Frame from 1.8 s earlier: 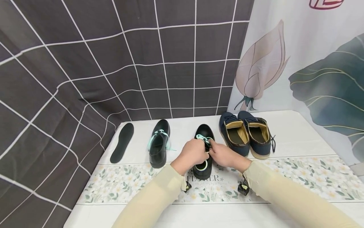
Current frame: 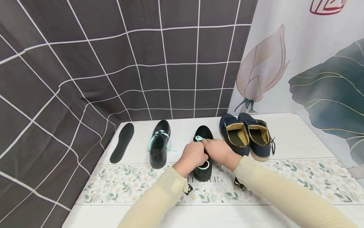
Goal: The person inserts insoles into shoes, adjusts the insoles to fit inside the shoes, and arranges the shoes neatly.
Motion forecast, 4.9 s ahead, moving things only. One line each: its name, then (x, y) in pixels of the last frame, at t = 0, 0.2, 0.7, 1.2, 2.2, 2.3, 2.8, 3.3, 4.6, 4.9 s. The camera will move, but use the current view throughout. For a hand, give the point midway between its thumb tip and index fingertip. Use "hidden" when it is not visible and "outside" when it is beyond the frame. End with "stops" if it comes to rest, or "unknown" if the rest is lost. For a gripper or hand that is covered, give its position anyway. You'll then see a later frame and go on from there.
black insole with mint edge: (204, 165) (204, 165) (206, 162) (207, 162) (205, 162) (203, 158) (204, 156) stops
left hand: (206, 157) (207, 155) (207, 152) (207, 152) (208, 158) (211, 161) (209, 163) (208, 166) (210, 173) (209, 173)

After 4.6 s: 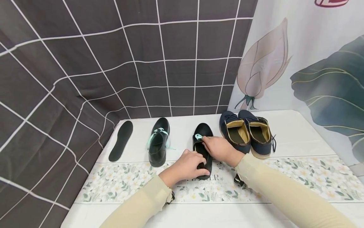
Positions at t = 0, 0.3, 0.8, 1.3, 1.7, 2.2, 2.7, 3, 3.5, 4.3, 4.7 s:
black leather shoe with mint laces: (203, 150) (203, 150) (204, 150) (203, 150) (203, 150) (202, 150) (202, 151) (202, 151) (202, 151) (189, 146) (186, 144)
left hand: (210, 171) (209, 172) (208, 171) (209, 165) (210, 166) (210, 166) (203, 162) (194, 165) (183, 170) (171, 178) (170, 179)
right hand: (206, 145) (206, 144) (206, 145) (206, 145) (206, 145) (205, 145) (205, 146) (205, 146) (213, 148) (198, 145) (194, 142)

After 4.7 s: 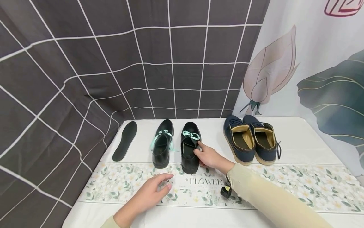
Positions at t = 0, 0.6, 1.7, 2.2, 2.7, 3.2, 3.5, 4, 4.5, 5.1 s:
black leather shoe with mint laces: (191, 147) (185, 144) stops
left hand: (174, 181) (174, 183) (179, 176) (193, 170) (207, 174) (199, 175) (195, 176) (190, 186) (185, 188) (181, 190)
right hand: (199, 145) (193, 142) (206, 158) (216, 162) (221, 169) (220, 171) (215, 169) (194, 161) (182, 157) (165, 158)

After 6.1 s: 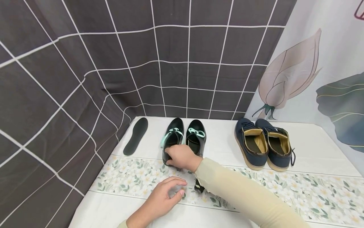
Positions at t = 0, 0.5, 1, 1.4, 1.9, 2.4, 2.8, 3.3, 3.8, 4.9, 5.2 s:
black leather shoe with mint laces: (173, 141) (172, 140) (167, 140) (160, 142) (168, 141) (194, 141) (213, 146) (224, 156) (222, 162) stops
left hand: (187, 189) (178, 180) (156, 155) (159, 150) (166, 155) (190, 157) (208, 160) (222, 167) (223, 172) (218, 170) (218, 170)
right hand: (169, 160) (171, 161) (170, 163) (169, 168) (180, 177) (207, 185) (222, 189) (228, 195) (226, 194) (224, 159) (224, 159)

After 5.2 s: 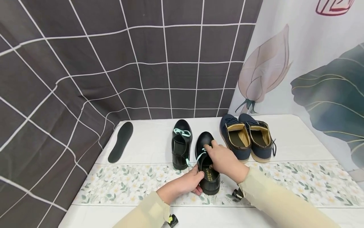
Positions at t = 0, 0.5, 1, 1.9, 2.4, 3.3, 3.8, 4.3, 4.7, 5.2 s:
left hand: (205, 168) (206, 169) (204, 168) (205, 168) (194, 172) (148, 159) (127, 143) (123, 143) (124, 142) (125, 146)
right hand: (210, 156) (213, 153) stops

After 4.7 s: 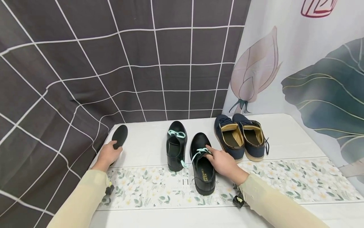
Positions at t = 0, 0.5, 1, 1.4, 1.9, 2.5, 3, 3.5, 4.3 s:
black insole with mint edge: (117, 144) (117, 144) (118, 148) (118, 146) (121, 149) (120, 148) (122, 148) (120, 152) (128, 182)
left hand: (118, 145) (119, 149) (121, 152) (124, 147) (125, 149) (123, 150) (124, 153) (123, 151) (136, 175)

